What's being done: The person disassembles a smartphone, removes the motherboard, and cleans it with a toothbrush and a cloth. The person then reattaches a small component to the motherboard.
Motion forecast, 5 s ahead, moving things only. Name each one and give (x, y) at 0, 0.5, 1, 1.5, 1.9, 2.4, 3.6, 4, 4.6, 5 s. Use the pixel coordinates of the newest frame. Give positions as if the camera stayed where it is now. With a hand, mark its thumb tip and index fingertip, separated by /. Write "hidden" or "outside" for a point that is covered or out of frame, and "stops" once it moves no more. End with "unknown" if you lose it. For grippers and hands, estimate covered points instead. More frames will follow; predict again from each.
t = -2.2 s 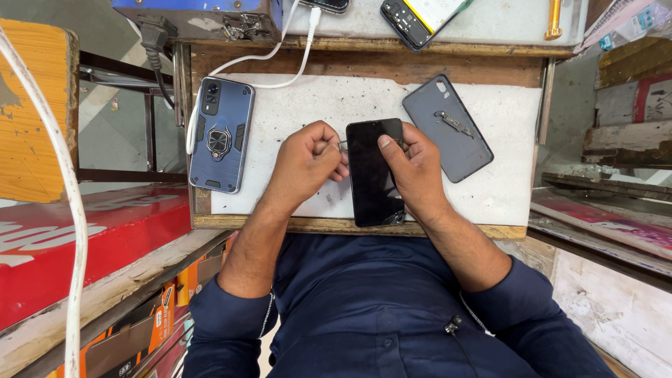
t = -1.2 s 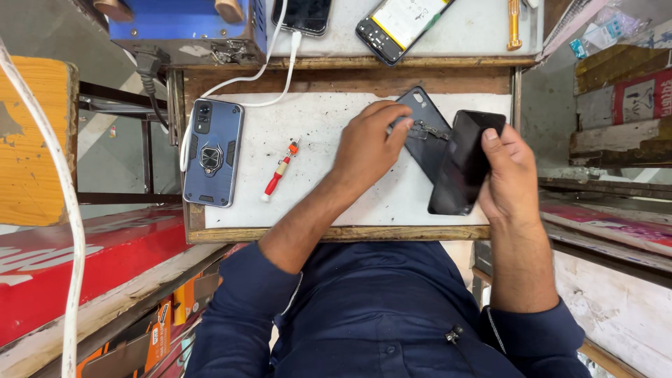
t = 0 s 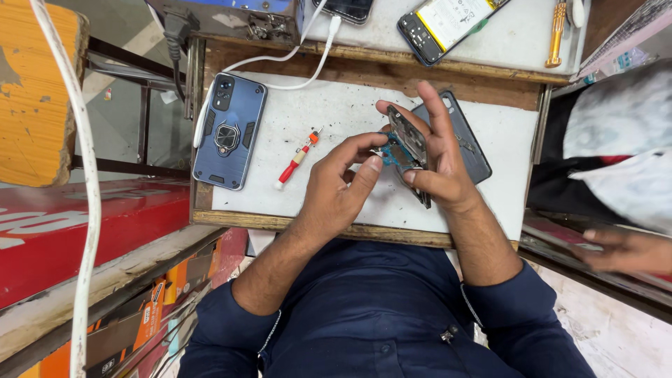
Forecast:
black smartphone body: (410, 155) (411, 162) (402, 172) (399, 176) (390, 183) (388, 187) (382, 184) (396, 151) (358, 122) (357, 115)
blue motherboard: (392, 153) (404, 163) (390, 149) (389, 156) (375, 166) (372, 162) (363, 151) (321, 150) (296, 138) (301, 144)
white phone battery: hidden hidden (404, 189) (403, 191) (392, 198) (389, 201) (380, 197) (399, 166) (364, 138) (362, 129)
left hand: (377, 163)/(381, 140) (382, 174)/(385, 149) (355, 172)/(372, 146) (359, 180)/(369, 162) (351, 187)/(352, 171) (349, 191)/(346, 176) (355, 164)/(345, 162) (315, 150)/(309, 150) (288, 143)/(282, 142) (290, 149)/(285, 147)
right hand: (412, 180)/(421, 84) (426, 180)/(410, 94) (420, 157)/(376, 104) (411, 160)/(368, 112) (392, 171)/(357, 123) (387, 176)/(353, 126) (372, 167)/(353, 135) (394, 133)/(389, 102) (359, 160)/(355, 94) (367, 149)/(344, 93)

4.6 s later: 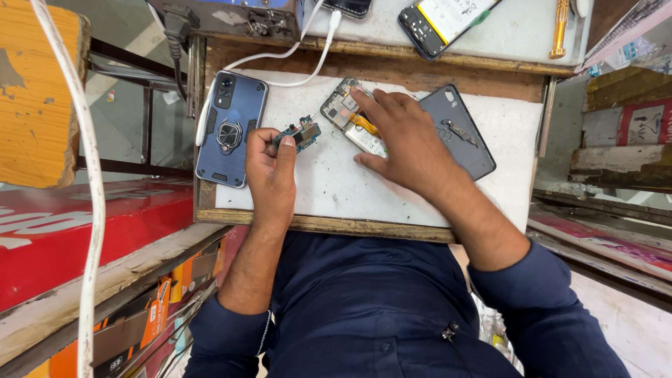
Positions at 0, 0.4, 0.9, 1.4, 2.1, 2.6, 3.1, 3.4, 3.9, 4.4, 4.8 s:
black smartphone body: (360, 119) (358, 112) (368, 115) (360, 113) (406, 109) (440, 128) (359, 111) stops
blue motherboard: (298, 135) (303, 142) (352, 175) (350, 171) (350, 171) (350, 171) (350, 171) (350, 171) (350, 171) (359, 176) (367, 169)
white phone battery: (366, 134) (363, 125) (376, 121) (366, 123) hidden hidden (475, 148) (462, 135) (446, 136) (454, 137) (454, 137)
small red screwdriver: (311, 136) (311, 136) (311, 136) (311, 136) (311, 136) (311, 136) (311, 136) (311, 136) (292, 143) (286, 159) (286, 159)
left hand: (290, 141)/(284, 140) (293, 147)/(287, 145) (349, 183)/(346, 164) (334, 126)/(324, 99) (387, 138)/(397, 116) (415, 166)/(434, 150) (314, 117)/(312, 105) (309, 164)/(304, 139) (295, 159)/(285, 137) (344, 185)/(343, 156) (351, 179)/(350, 147)
right hand: (361, 157)/(356, 90) (369, 145)/(345, 90) (388, 163)/(388, 143) (365, 149)/(365, 93) (388, 150)/(438, 92) (405, 163)/(452, 119) (453, 169)/(531, 122) (441, 159)/(474, 104) (435, 155)/(450, 111) (365, 187)/(366, 156) (387, 167)/(384, 145)

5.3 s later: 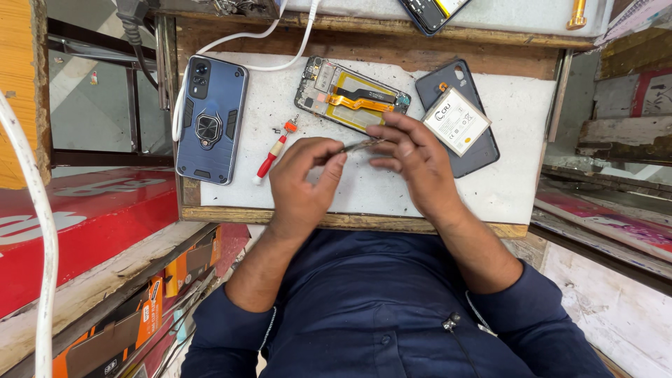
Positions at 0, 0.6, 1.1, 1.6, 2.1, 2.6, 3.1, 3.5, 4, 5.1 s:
blue motherboard: (360, 146) (382, 141) (380, 142) (380, 141) (378, 138) (379, 139) (359, 152) (356, 154) (357, 155) (357, 147)
left hand: (344, 157)/(339, 140) (368, 168)/(368, 153) (373, 165)/(375, 151) (371, 161)/(371, 155) (373, 165)/(378, 157) (373, 174)/(374, 149) (339, 144)/(342, 133) (337, 145)/(339, 138) (336, 150)/(341, 131) (333, 120)/(330, 103)
right hand: (403, 145)/(385, 116) (396, 144)/(382, 111) (394, 144)/(376, 114) (394, 143)/(373, 114) (394, 140)/(373, 113) (396, 135)/(377, 110) (373, 157)/(361, 134) (367, 164)/(356, 136) (372, 158)/(358, 132) (371, 158)/(373, 115)

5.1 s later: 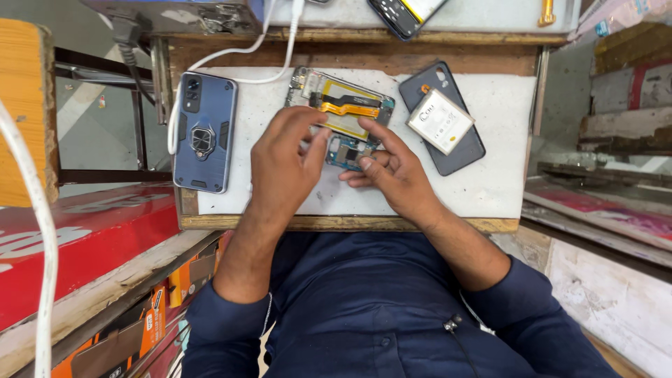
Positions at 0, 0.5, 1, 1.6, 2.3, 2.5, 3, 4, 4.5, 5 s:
blue motherboard: (350, 152) (347, 161) (359, 146) (357, 141) (355, 142) (361, 138) (385, 132) (410, 151) outside outside
tiny black phone component: hidden hidden hidden hidden hidden hidden (358, 156) (344, 147) stops
left hand: (323, 127)/(319, 111) (333, 172)/(337, 164) (350, 162)/(344, 149) (348, 155)/(346, 144) (346, 154)/(341, 143) (346, 152)/(341, 140) (358, 166)/(352, 138) (368, 175)/(363, 160) (328, 177)/(328, 168) (331, 179)/(330, 169)
right hand: (365, 162)/(364, 121) (377, 159)/(360, 137) (362, 163)/(370, 125) (361, 163)/(367, 124) (362, 162)/(366, 126) (369, 157)/(376, 118) (379, 154)/(390, 112) (449, 118)/(398, 121) outside outside

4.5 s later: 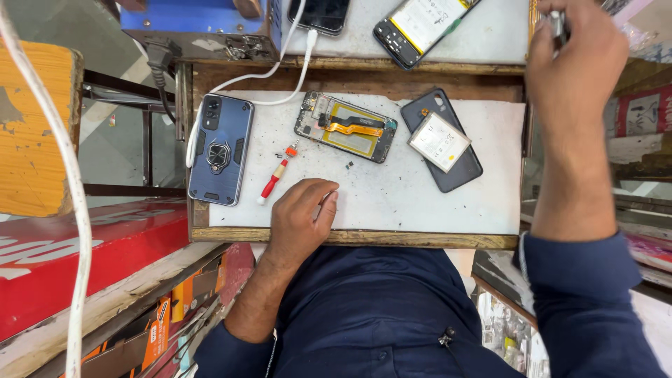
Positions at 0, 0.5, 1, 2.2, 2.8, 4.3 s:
blue motherboard: (558, 26) outside hidden (385, 154) (389, 156) (393, 155)
white toothbrush: hidden hidden hidden (313, 174) (357, 182) (365, 184)
left hand: (333, 194)/(333, 185) (335, 195)/(335, 186) (336, 194)/(336, 186) (311, 203)/(311, 176) (346, 217)/(354, 177) (352, 223)/(358, 184)
right hand: (546, 36)/(545, 16) outside outside (406, 115)/(368, 128) (408, 121)/(364, 115) (410, 118)/(370, 107)

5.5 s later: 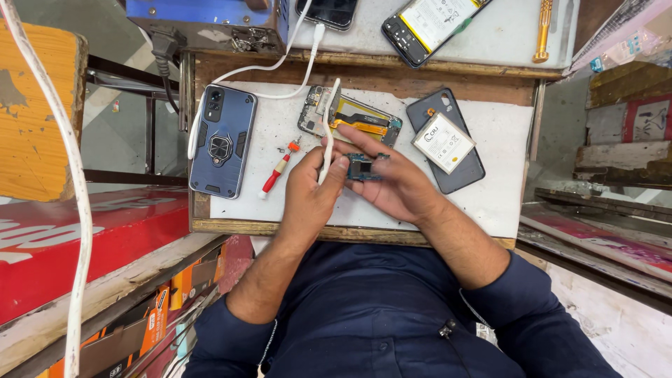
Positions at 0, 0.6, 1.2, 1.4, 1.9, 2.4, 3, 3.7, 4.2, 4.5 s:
blue motherboard: (365, 167) (382, 146) (383, 149) (383, 147) (379, 152) (375, 156) (391, 152) stops
white toothbrush: (328, 136) (359, 162) (363, 169) (366, 173) (371, 177) (362, 175) (365, 187) (364, 189) (365, 190) (342, 172)
left hand: (342, 158)/(344, 158) (341, 188)/(345, 159) (345, 189)/(345, 162) (347, 194)/(349, 166) (350, 197)/(354, 168) (344, 201)/(352, 174) (348, 207)/(352, 182) (337, 203)/(343, 178) (341, 200)/(346, 176) (340, 196)/(343, 175)
right hand: (382, 156)/(339, 130) (382, 163)/(361, 115) (382, 182)/(361, 115) (383, 183)/(364, 115) (380, 188)/(358, 117) (379, 193)/(352, 121) (435, 116)/(386, 110) (429, 115)/(392, 114) stops

